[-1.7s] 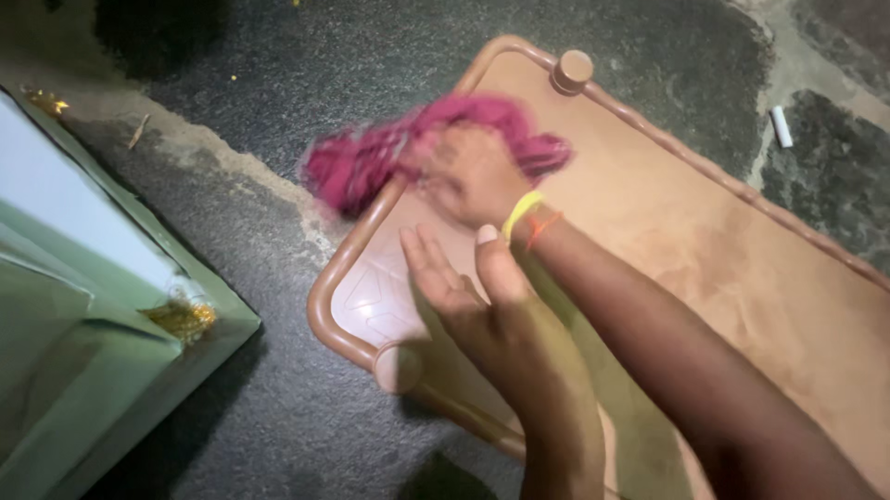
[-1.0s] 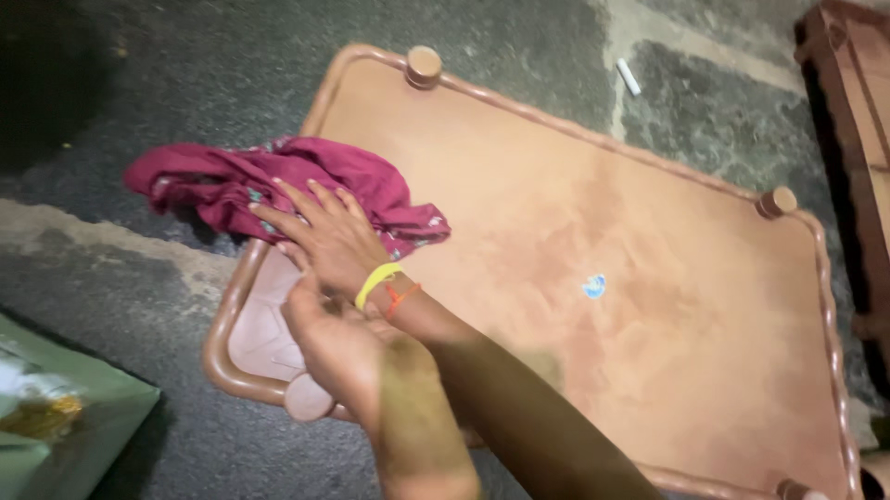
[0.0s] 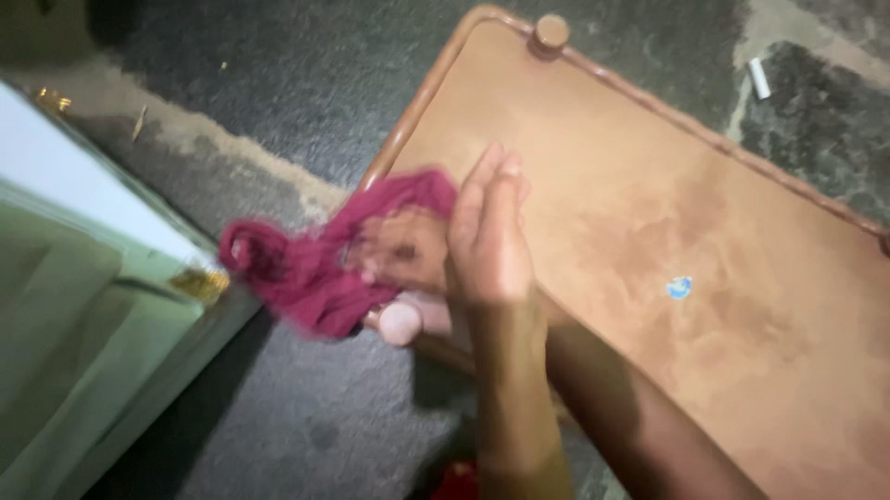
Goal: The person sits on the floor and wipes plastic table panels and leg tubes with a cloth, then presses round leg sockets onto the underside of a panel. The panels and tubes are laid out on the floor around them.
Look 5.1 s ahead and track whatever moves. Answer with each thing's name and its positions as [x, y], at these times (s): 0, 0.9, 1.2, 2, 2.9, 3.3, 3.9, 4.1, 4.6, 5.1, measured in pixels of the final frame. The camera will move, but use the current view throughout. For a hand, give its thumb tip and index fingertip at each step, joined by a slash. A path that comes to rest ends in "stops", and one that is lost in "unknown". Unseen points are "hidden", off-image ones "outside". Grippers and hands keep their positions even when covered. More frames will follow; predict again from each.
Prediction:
magenta patterned cloth: [334, 257] [560, 374] outside outside outside outside outside outside outside outside
brown plastic table panel: [661, 271] [661, 271] [661, 271] [661, 271] [661, 271] [661, 271] [639, 331] [644, 337] [624, 326] [658, 355]
left hand: [521, 176]/[520, 149] [592, 377]/[575, 333] [601, 442]/[598, 402] outside/[624, 423] [556, 487]/[594, 432] [557, 488]/[594, 441] outside/[616, 499] outside/[627, 495] outside/[636, 492] outside
right hand: [472, 243]/[466, 198] [499, 345]/[505, 305] [534, 416]/[556, 373] outside/[733, 471] outside outside outside outside outside outside

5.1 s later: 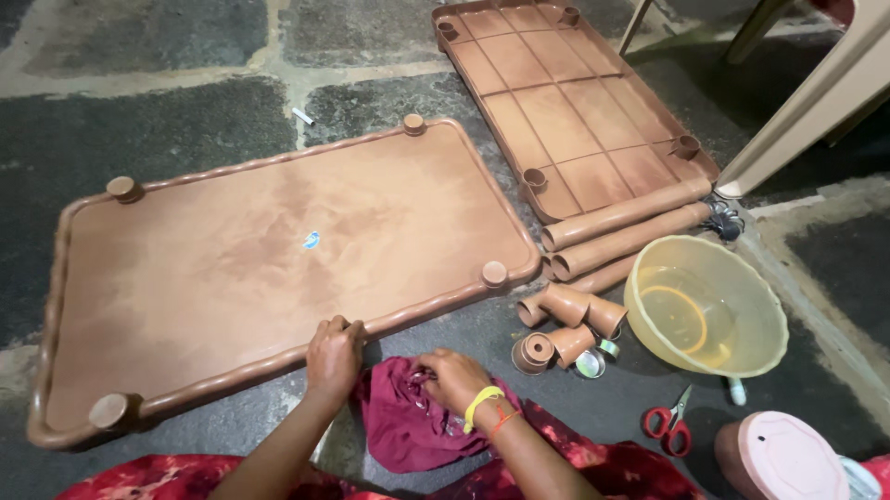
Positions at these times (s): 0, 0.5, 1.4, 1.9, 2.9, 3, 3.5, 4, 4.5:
magenta patterned cloth: [414, 417] [397, 415] [261, 349] [136, 361] [226, 345] [76, 363] [37, 352] [195, 332] [265, 310]
brown plastic table panel: [295, 261] [287, 254] [287, 254] [268, 239] [275, 243] [271, 237] [280, 242] stops
left hand: [358, 339]/[359, 330] [381, 396]/[379, 364] [132, 338]/[95, 383] [63, 354]/[68, 382] outside/[54, 357] outside/[43, 350] outside/[25, 366] [54, 327]/[31, 352] [281, 342]/[261, 311]
right hand: [428, 385]/[415, 365] [416, 359]/[416, 340] [342, 358]/[315, 317] [186, 380]/[165, 349] [237, 333]/[241, 324] [117, 331]/[95, 317] [74, 371]/[57, 364] [247, 339]/[224, 316] [288, 364]/[275, 313]

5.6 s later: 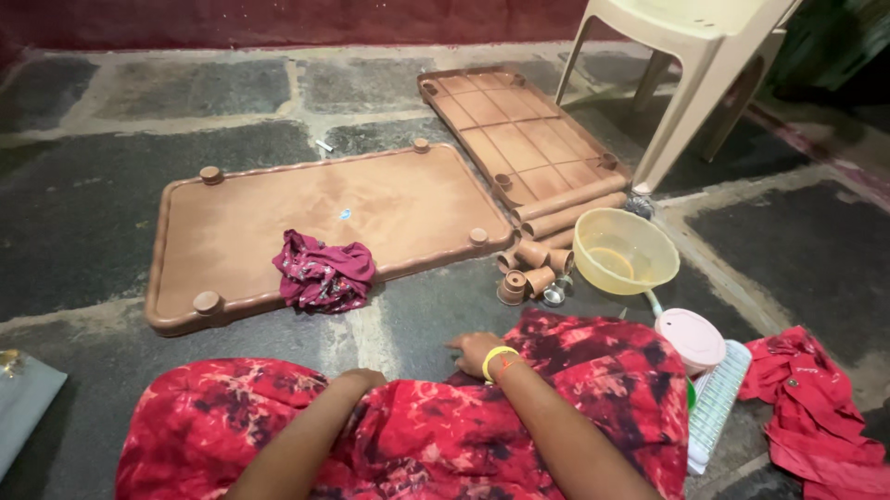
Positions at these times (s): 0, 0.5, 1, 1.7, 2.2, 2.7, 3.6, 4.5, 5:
magenta patterned cloth: [323, 272] [323, 272] [285, 230] [291, 223] [282, 218] [252, 194] [243, 178] [208, 167] [297, 219]
left hand: [387, 394]/[380, 392] [407, 386]/[390, 388] [322, 277]/[301, 261] [318, 284]/[305, 275] [340, 278]/[315, 252] [320, 231]/[293, 216] [348, 192]/[326, 183] [248, 227]/[206, 230] [359, 289]/[346, 289]
right hand: [463, 362]/[450, 344] [404, 330]/[398, 316] [318, 260]/[317, 241] [316, 258]/[318, 235] [344, 262]/[348, 239] [349, 262]/[346, 237] [353, 261]/[352, 236] [353, 259]/[352, 233] [339, 254]/[339, 234]

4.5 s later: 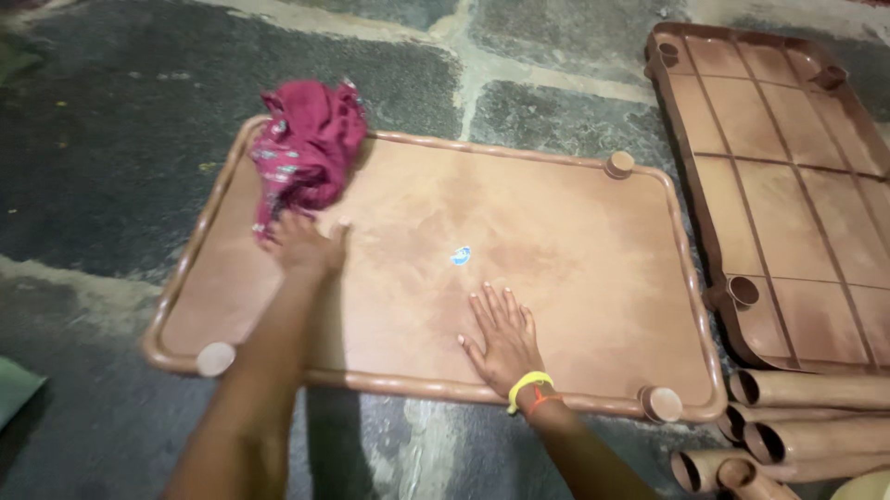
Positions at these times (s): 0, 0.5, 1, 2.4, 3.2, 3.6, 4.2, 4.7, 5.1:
magenta patterned cloth: [306, 146] [398, 315] [515, 387] outside outside outside outside outside outside
brown plastic table panel: [445, 261] [445, 261] [445, 261] [427, 297] [513, 287] [541, 171] [387, 153] [456, 268] [446, 280]
left hand: [345, 224]/[296, 208] [455, 421]/[438, 387] [397, 436]/[400, 407] [371, 420]/[390, 376] [506, 387]/[495, 368] [526, 301]/[496, 248] outside [168, 350]/[252, 311] [239, 377]/[292, 351]
right hand: [464, 339]/[476, 293] [446, 332]/[457, 290] [537, 418]/[534, 396] [445, 388]/[443, 380] [626, 285]/[709, 336] [678, 55]/[740, 52] [430, 246]/[402, 189] [457, 372]/[437, 351] [456, 484]/[473, 444]

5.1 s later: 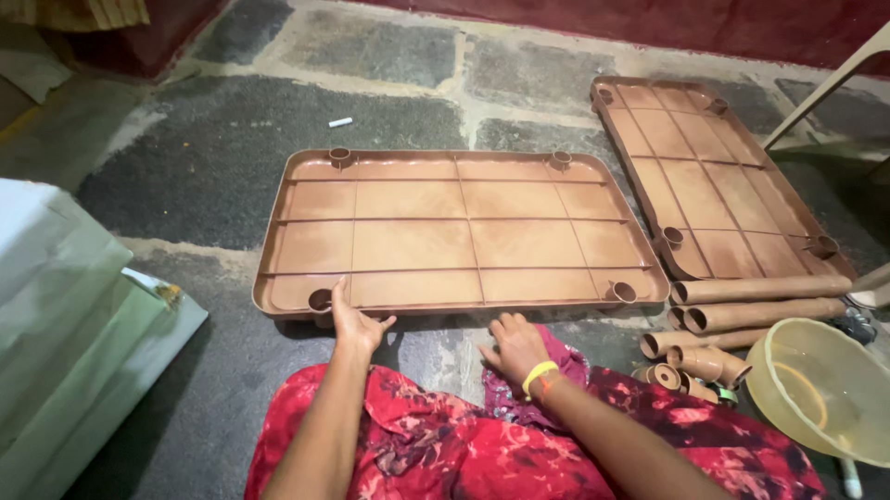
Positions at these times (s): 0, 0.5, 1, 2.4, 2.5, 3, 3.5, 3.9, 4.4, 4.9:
magenta patterned cloth: [535, 378] [500, 354] [445, 259] [481, 253] [478, 253] [488, 253] [480, 245] [486, 249] [352, 247] [357, 251]
brown plastic table panel: [462, 226] [469, 224] [462, 214] [457, 208] [457, 209] [458, 208] [455, 201] [456, 205] [460, 201] [451, 199]
left hand: [342, 280]/[361, 283] [359, 277]/[354, 294] [267, 274]/[279, 297] [285, 269]/[285, 285] [283, 269]/[283, 285] [280, 267]/[281, 290] [275, 264]/[295, 279] [276, 266]/[297, 282] [265, 279]/[300, 287] [267, 289]/[295, 283]
right hand: [481, 349]/[489, 324] [511, 320]/[507, 303] [413, 307]/[403, 284] [436, 296]/[430, 293] [412, 305]/[401, 300] [458, 289]/[461, 288] [427, 287]/[426, 286] [446, 284]/[457, 281] [349, 223]/[354, 220] [302, 273]/[296, 265]

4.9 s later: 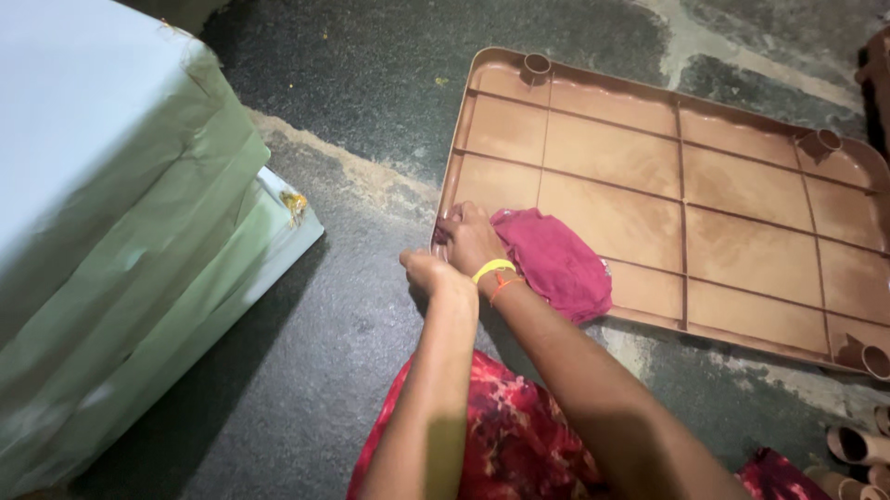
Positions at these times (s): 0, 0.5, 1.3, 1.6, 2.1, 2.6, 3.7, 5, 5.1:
magenta patterned cloth: [549, 261] [546, 261] [607, 320] [672, 331] [818, 367] [750, 392] [802, 389] outside outside
brown plastic table panel: [676, 206] [675, 245] stops
left hand: [404, 255]/[432, 249] [386, 245]/[417, 247] [500, 255]/[466, 228] [558, 323]/[539, 304] [554, 322]/[527, 313] [652, 342]/[635, 300] [646, 339]/[640, 300] [776, 427]/[764, 362] [775, 427]/[765, 362]
right hand: [443, 240]/[437, 226] [446, 271]/[445, 264] [532, 313]/[525, 290] [603, 327]/[601, 315] [743, 380]/[741, 357] [655, 377]/[644, 364] [740, 374]/[720, 350] [786, 423]/[779, 404] [803, 406]/[827, 375]

